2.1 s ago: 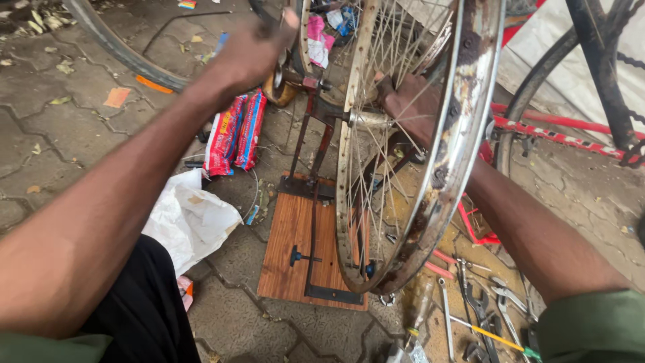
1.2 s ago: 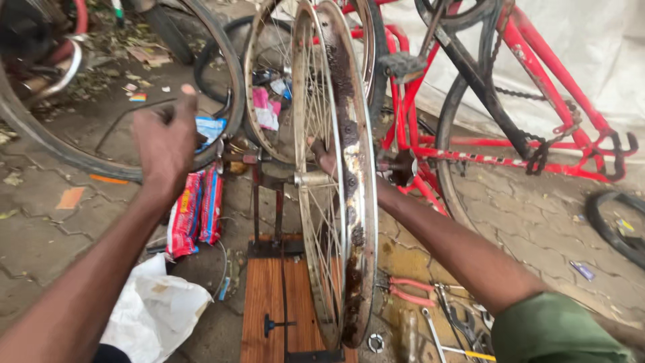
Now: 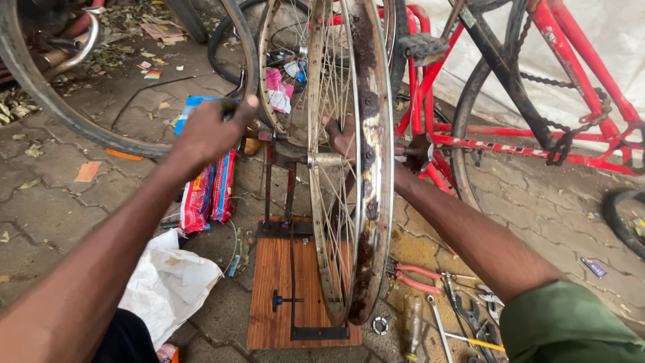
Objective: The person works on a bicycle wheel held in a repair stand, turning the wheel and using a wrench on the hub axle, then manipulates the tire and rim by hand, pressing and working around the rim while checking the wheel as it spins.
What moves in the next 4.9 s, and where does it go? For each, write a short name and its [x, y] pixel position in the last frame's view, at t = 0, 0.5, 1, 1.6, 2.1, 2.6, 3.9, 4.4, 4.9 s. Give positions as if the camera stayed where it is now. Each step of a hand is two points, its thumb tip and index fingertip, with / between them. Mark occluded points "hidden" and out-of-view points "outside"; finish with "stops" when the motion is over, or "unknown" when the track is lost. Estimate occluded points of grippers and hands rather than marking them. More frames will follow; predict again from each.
rusty spoked bicycle wheel: [348, 159] [349, 160] [351, 159] [373, 159] [393, 162] [392, 151] [367, 152] [357, 149] [308, 153]
left hand: [236, 83]/[225, 104] [239, 67]/[234, 107] [275, 155]/[269, 133] [289, 154]/[283, 135] [293, 167]/[284, 138] [295, 151]/[284, 139] [329, 146]/[314, 105] [320, 131]/[312, 118] [316, 132]/[310, 111]
right hand: [326, 126]/[326, 106] [322, 127]/[327, 108] [319, 121]/[338, 129] [337, 107]/[350, 136] [347, 106]/[357, 133] [352, 97]/[363, 128] [334, 95]/[339, 117] [363, 126]/[371, 121] [416, 173]/[423, 131]

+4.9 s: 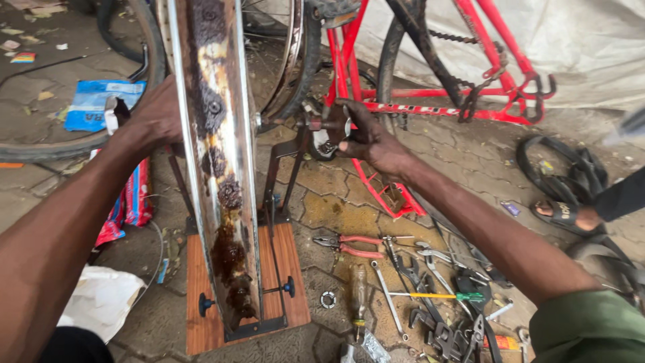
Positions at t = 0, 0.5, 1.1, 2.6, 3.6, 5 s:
rusty spoked bicycle wheel: [220, 136] [244, 145] [253, 138] [260, 136] [258, 131] [266, 133]
left hand: [223, 111]/[215, 88] [223, 109]/[209, 110] [219, 107]/[216, 86] [218, 113]/[212, 105] [220, 115]/[202, 115] [220, 114]/[215, 107]
right hand: [341, 144]/[343, 100] [361, 129]/[354, 104] [354, 127]/[349, 110] [348, 135]/[341, 106] [360, 103]/[340, 119] [359, 106]/[332, 117]

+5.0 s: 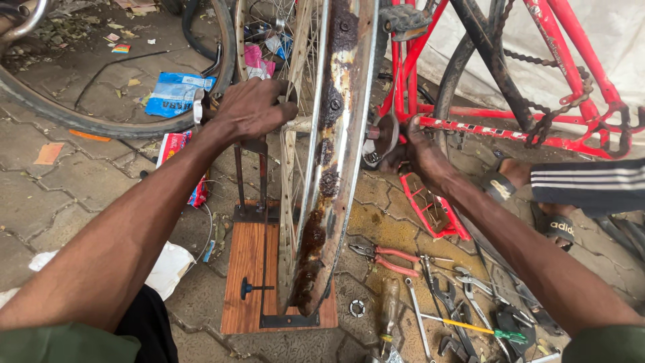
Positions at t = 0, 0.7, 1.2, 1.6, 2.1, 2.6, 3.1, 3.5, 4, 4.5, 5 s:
rusty spoked bicycle wheel: [322, 136] [323, 135] [326, 135] [341, 136] [339, 127] [330, 128] [328, 131] [323, 128] [331, 128] [333, 128] [342, 131]
left hand: [284, 113]/[280, 106] [284, 113]/[283, 102] [286, 112]/[281, 104] [298, 110]/[278, 100] [298, 120]/[287, 99] [294, 163]/[297, 111] [236, 199]/[291, 162] [256, 123]/[248, 92] [284, 147]/[295, 120] [247, 177]/[248, 163] [217, 74]/[214, 80]
right hand: [417, 120]/[387, 128] [416, 121]/[387, 129] [392, 147]/[389, 122] [389, 126]/[378, 132] [383, 128]/[390, 107] [388, 103]/[382, 116] [374, 113]/[373, 133] [372, 104]/[369, 127] [376, 108]/[375, 129] [370, 113]/[367, 131] [365, 106]/[365, 122]

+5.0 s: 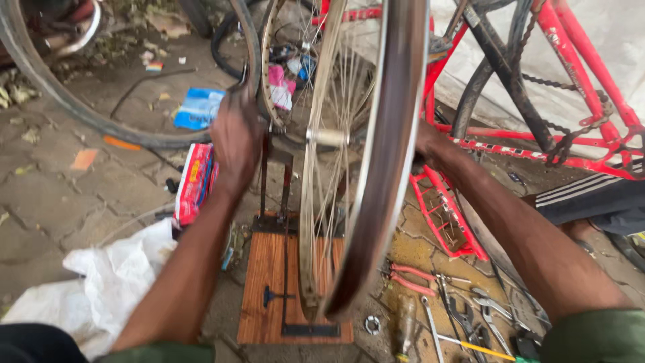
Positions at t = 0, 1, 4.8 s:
rusty spoked bicycle wheel: [363, 141] [363, 141] [358, 169]
left hand: [254, 88]/[250, 94] [269, 67]/[244, 94] [317, 232]/[304, 217]
right hand: [387, 123]/[386, 138] [394, 114]/[382, 122] [411, 97]/[415, 99]

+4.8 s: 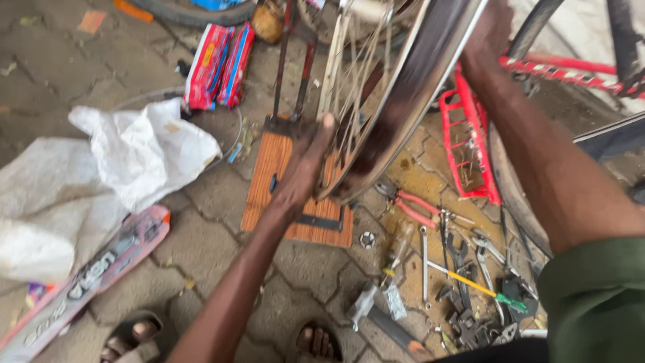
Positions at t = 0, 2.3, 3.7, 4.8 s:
rusty spoked bicycle wheel: [388, 71] [372, 110] [364, 113] [348, 104]
round metal spoke wrench: [367, 240] [367, 240] [326, 236] [317, 228]
left hand: [330, 122]/[318, 115] [276, 157]/[281, 143] [336, 190]/[321, 190] [325, 189]/[317, 188]

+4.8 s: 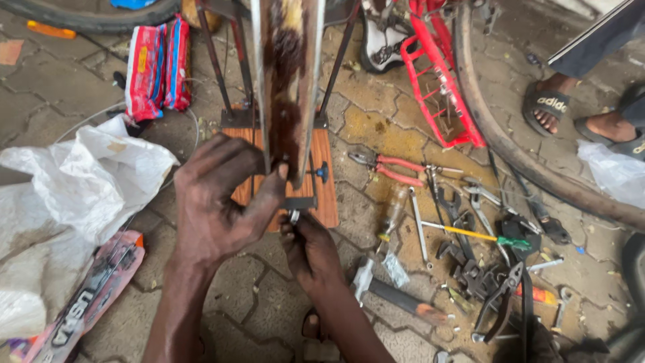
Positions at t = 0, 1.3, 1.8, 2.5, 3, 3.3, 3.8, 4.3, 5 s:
rusty spoked bicycle wheel: [288, 76] [282, 84] [280, 83] [266, 89] [276, 90] [272, 92] [274, 92] [294, 110] [275, 108]
round metal spoke wrench: [293, 216] [346, 183] [342, 182] [348, 194] [357, 170] [362, 161] [339, 179] [353, 192] [346, 197]
left hand: [275, 175]/[266, 176] [293, 123]/[291, 94] [296, 147]/[294, 108] [222, 110]/[229, 156] [290, 162]/[268, 142] [288, 157]/[263, 149] [279, 152]/[255, 150] [231, 100]/[216, 43] [215, 141]/[242, 123]
right hand: [297, 218]/[291, 209] [354, 166]/[345, 170] [352, 161]/[330, 182] [353, 176]/[332, 184] [346, 181]/[351, 171] [340, 193]/[345, 184] [321, 201]/[322, 190] [353, 196]/[353, 187] [354, 198]/[354, 199]

